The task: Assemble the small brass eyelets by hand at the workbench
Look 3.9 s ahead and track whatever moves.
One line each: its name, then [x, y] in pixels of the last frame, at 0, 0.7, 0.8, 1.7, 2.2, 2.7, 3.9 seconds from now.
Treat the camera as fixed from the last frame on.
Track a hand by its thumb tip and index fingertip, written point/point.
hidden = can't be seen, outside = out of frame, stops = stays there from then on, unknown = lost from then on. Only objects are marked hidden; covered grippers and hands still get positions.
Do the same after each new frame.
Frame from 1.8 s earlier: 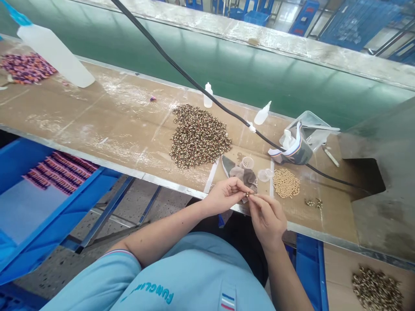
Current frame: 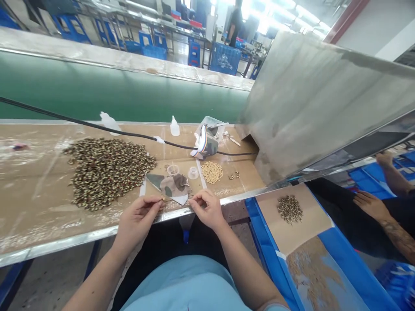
thin metal pick tool: [168, 200] [164, 196] [165, 195] [202, 137] hidden hidden hidden
small brass eyelet: [189, 201] [219, 175] [223, 170] hidden hidden hidden hidden
white wiping tissue: [198, 139] [198, 139] [198, 139] [198, 139] [207, 132] [207, 130] [208, 133]
left hand: [165, 202]/[160, 202] [162, 197]/[159, 200] [163, 195]/[158, 198] [194, 140]/[200, 143] [202, 137]/[208, 136] [205, 138]/[209, 136] [204, 141]/[210, 138]
right hand: [191, 201]/[193, 206] [219, 176]/[217, 179] [222, 169]/[221, 172] [206, 131]/[209, 132] [216, 135]/[210, 131] [213, 139]/[206, 132] [215, 138]/[207, 136]

